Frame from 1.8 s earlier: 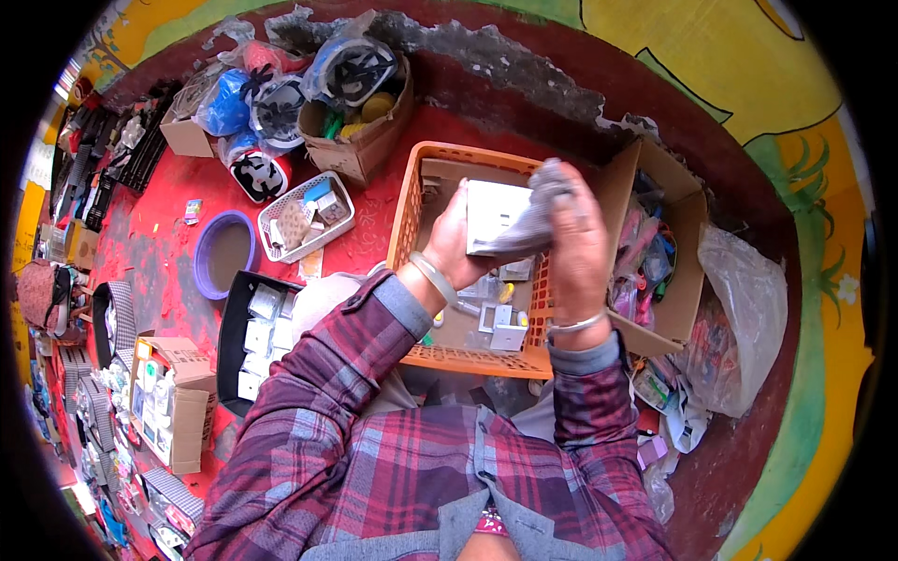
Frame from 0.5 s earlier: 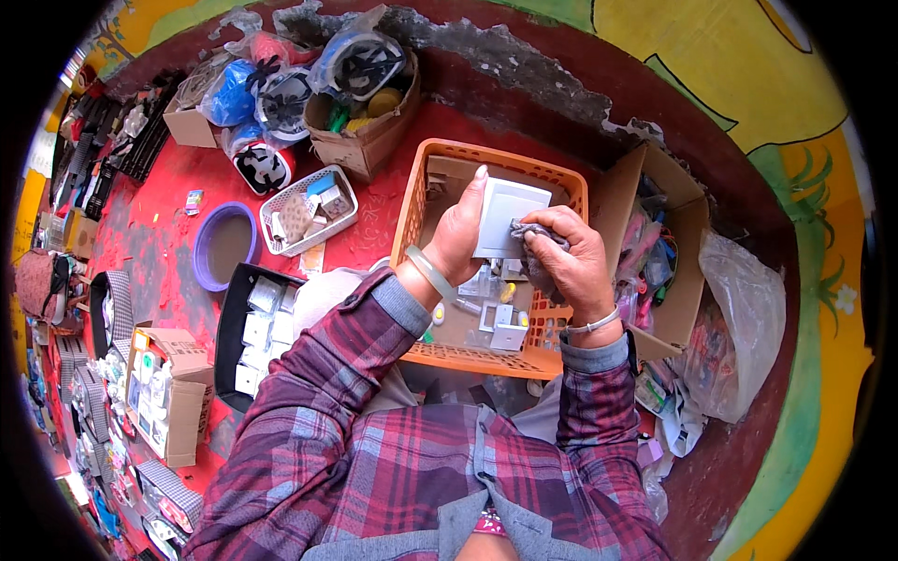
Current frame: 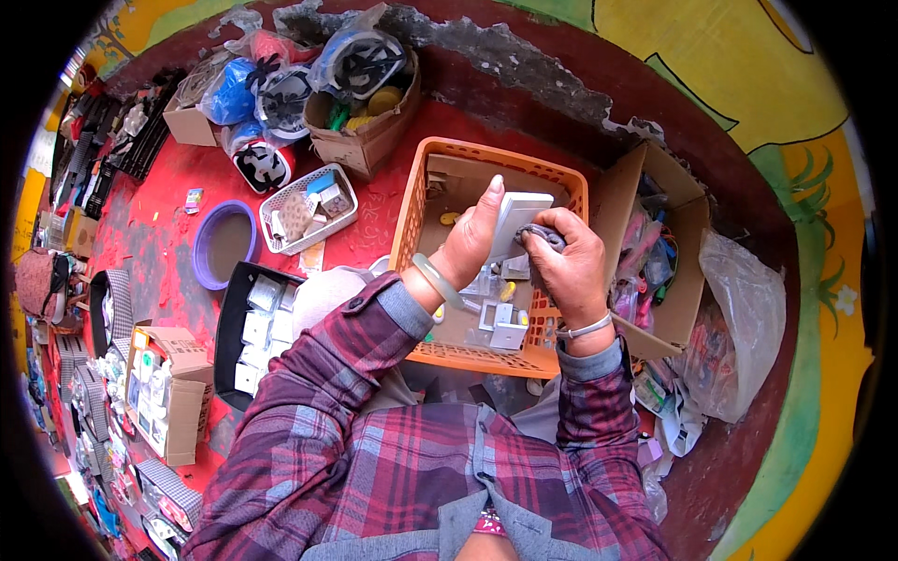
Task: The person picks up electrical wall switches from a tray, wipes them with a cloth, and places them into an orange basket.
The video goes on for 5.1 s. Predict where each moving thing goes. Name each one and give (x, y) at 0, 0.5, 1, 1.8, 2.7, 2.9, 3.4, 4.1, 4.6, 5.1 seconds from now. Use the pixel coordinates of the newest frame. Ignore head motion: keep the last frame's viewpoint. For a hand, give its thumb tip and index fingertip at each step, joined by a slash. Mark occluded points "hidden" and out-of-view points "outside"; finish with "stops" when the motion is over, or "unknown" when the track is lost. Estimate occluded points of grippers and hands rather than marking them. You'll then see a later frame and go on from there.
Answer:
white square wall socket plate with black back: (516, 224) (528, 216) (532, 221) (498, 233) (500, 207) (490, 211) (476, 202) (489, 195) (504, 247) (524, 202)
gray cloth: (543, 252) (534, 280) (533, 286) (519, 224) (546, 221) (514, 226) (532, 228) (561, 221) (537, 234) (544, 237)
left hand: (496, 183)/(540, 200) (510, 211)/(530, 194) (511, 225)/(533, 197) (484, 184)/(524, 200) (452, 159)/(518, 168) (442, 167)/(501, 170) (424, 177)/(476, 176) (442, 144)/(500, 155) (478, 177)/(515, 225) (532, 222)/(527, 188)
right hand: (529, 235)/(536, 226) (532, 229)/(530, 225) (530, 228)/(524, 225) (515, 218)/(518, 195) (573, 199)/(558, 172) (522, 216)/(526, 181) (569, 207)/(572, 181) (591, 201)/(579, 186) (532, 236)/(526, 201) (557, 212)/(557, 191)

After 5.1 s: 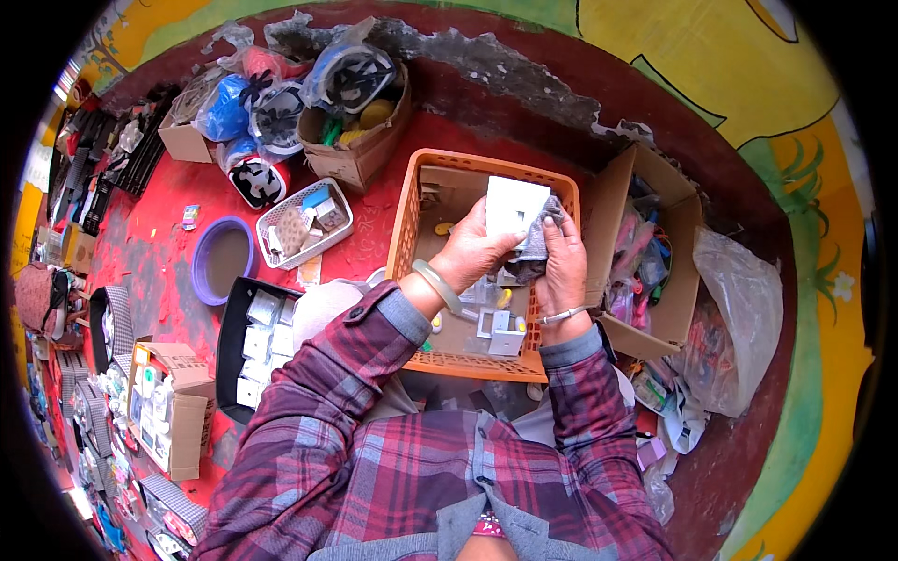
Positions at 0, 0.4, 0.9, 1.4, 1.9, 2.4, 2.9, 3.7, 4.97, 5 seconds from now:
white square wall socket plate with black back: (515, 210) (521, 235) (520, 239) (491, 197) (497, 224) (509, 256) (481, 246) (480, 223) (510, 234) (508, 232)
gray cloth: (536, 244) (541, 228) (555, 229) (504, 227) (593, 220) (545, 243) (490, 234) (500, 231) (535, 282) (531, 285)
left hand: (523, 229)/(518, 196) (519, 269)/(531, 223) (515, 260)/(526, 216) (449, 189)/(521, 208) (442, 173)/(526, 193) (492, 197)/(536, 231) (469, 191)/(520, 206) (439, 178)/(501, 187) (480, 196)/(533, 192) (477, 192)/(529, 189)
right hand: (548, 218)/(547, 198) (549, 219)/(548, 191) (557, 224)/(558, 199) (499, 263)/(489, 241) (628, 223)/(629, 188) (565, 212)/(551, 203) (492, 239)/(495, 213) (507, 234)/(505, 204) (532, 235)/(532, 237) (528, 238)/(527, 241)

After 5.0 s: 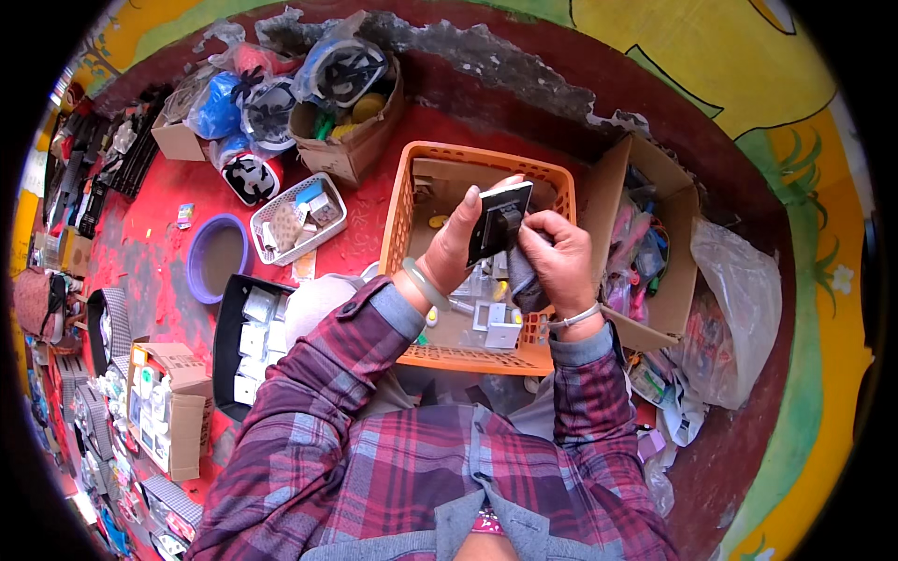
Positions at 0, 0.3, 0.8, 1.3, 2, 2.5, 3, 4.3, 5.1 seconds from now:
white square wall socket plate with black back: (500, 223) (494, 223) (489, 223) (495, 230) (469, 193) (468, 193) (506, 196) (500, 226) (492, 220)
gray cloth: (525, 276) (538, 276) (516, 202) (514, 207) (516, 251) (486, 254) (501, 265) (525, 272) (522, 271)
left hand: (467, 183)/(522, 179) (453, 173)/(516, 185) (458, 175)/(512, 189) (467, 176)/(523, 194) (410, 158)/(488, 154) (413, 165)/(478, 156) (486, 200)/(515, 178) (462, 177)/(526, 186) (455, 168)/(515, 182)
right hand: (521, 228)/(520, 232) (526, 238)/(524, 240) (523, 227)/(517, 201) (529, 221)/(527, 188) (549, 228)/(532, 204) (494, 237)/(499, 222) (518, 229)/(521, 222) (529, 227)/(529, 221) (521, 229)/(521, 229)

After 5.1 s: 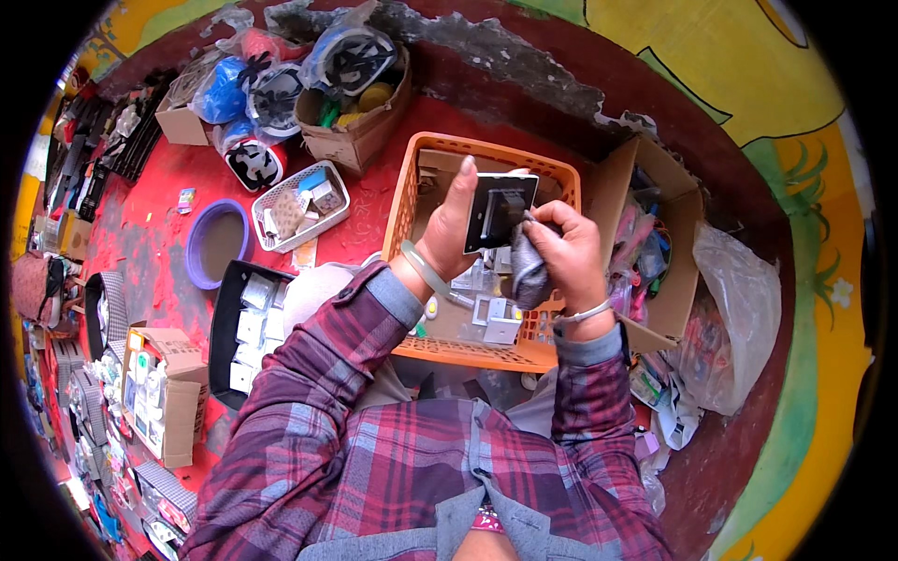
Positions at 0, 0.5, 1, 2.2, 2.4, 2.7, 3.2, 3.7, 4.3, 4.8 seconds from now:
white square wall socket plate with black back: (500, 213) (483, 194) (469, 195) (502, 236) (506, 243) (491, 216) (472, 201) (478, 202) (488, 191) (495, 206)
gray cloth: (528, 266) (581, 210) (500, 221) (542, 236) (560, 216) (546, 252) (511, 206) (504, 257) (522, 268) (471, 229)
left hand: (464, 159)/(524, 177) (430, 146)/(515, 161) (418, 159)/(486, 160) (485, 177)/(530, 210) (496, 187)/(537, 223) (469, 160)/(524, 199) (441, 165)/(490, 181) (451, 158)/(483, 177) (442, 147)/(508, 155) (461, 182)/(512, 195)
right hand: (528, 224)/(528, 224) (614, 192)/(623, 165) (515, 225)/(509, 191) (558, 229)/(543, 215) (580, 219)/(565, 197) (568, 230)/(553, 211) (490, 242)/(470, 214) (477, 238)/(496, 206) (529, 215)/(507, 216) (471, 239)/(472, 202)

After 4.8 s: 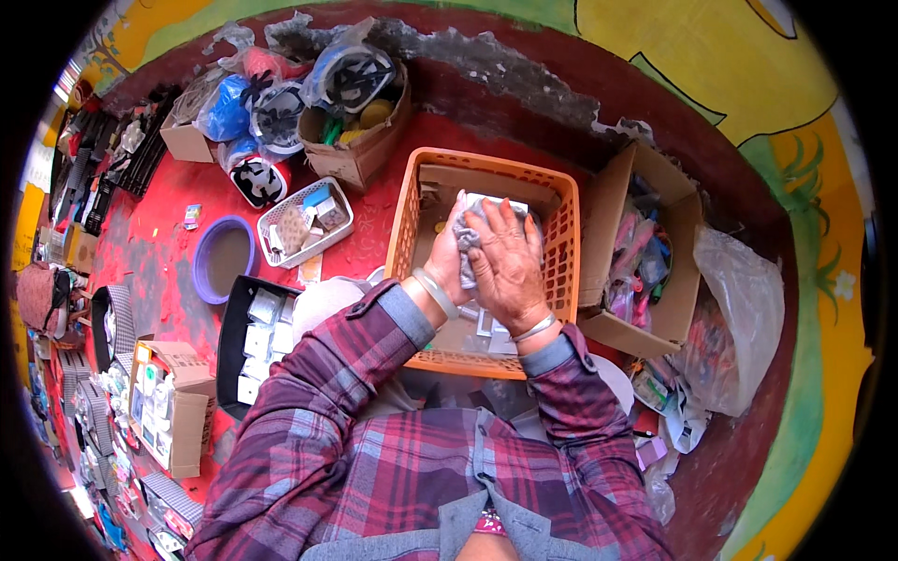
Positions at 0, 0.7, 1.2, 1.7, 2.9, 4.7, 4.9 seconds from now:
white square wall socket plate with black back: (492, 219) (490, 237) (500, 229) (280, 242) (264, 385) hidden hidden
gray cloth: (470, 241) (503, 232) (554, 249) (564, 306) (568, 337) (628, 274) (620, 279)
left hand: (459, 196)/(509, 207) (475, 198)/(520, 206) (461, 176)/(522, 196) (253, 241)/(272, 214) (280, 385)/(275, 387) (346, 179)/(346, 173) (474, 209)/(463, 211)
right hand: (470, 251)/(470, 216) (509, 229)/(513, 195) (574, 214)/(560, 211) (574, 268)/(566, 267) (567, 300)/(553, 304) (624, 276)/(642, 253) (611, 287)/(630, 262)

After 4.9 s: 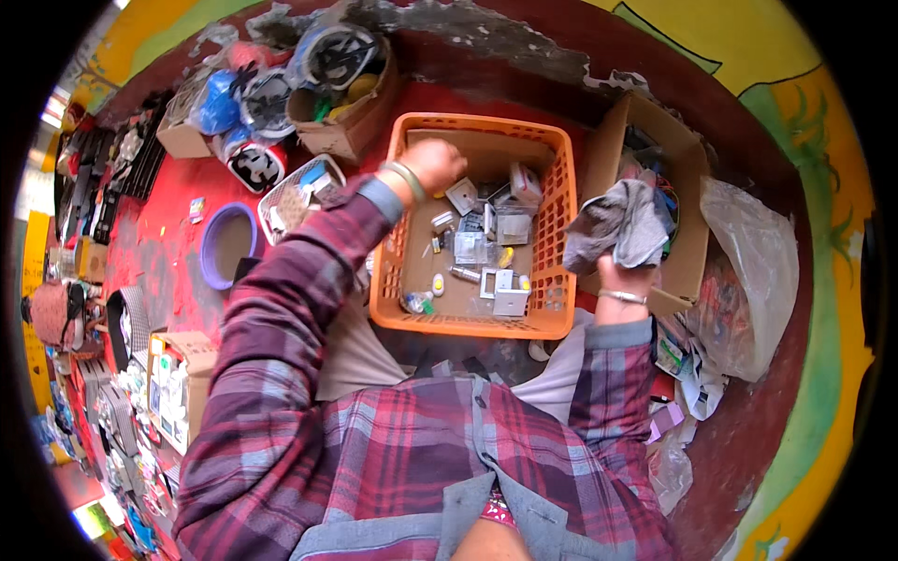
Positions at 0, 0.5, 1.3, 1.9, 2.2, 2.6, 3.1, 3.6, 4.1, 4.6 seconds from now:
gray cloth: (616, 227) (576, 286) (627, 248) (568, 210) (589, 172) (486, 180) (517, 211) (575, 182) (500, 214) (559, 194)
white double rocker wall switch: hidden hidden (488, 215) (446, 154) (476, 136) (469, 170) (486, 181) (504, 194) stops
left hand: (457, 167)/(447, 171) (492, 229)/(484, 228) (474, 219)/(477, 212) (419, 145)/(451, 130) (446, 119)/(471, 108) (462, 145)/(501, 156) (497, 176)/(534, 190) (467, 154)/(510, 163) (475, 167)/(513, 184) (463, 148)/(509, 156)
right hand: (607, 236)/(626, 208) (594, 258)/(570, 247) (657, 238)/(640, 212) (596, 190)/(581, 172) (628, 160)/(605, 132) (474, 197)/(486, 150) (522, 187)/(536, 185) (594, 157)/(568, 146) (510, 184)/(521, 161) (587, 164)/(576, 158)

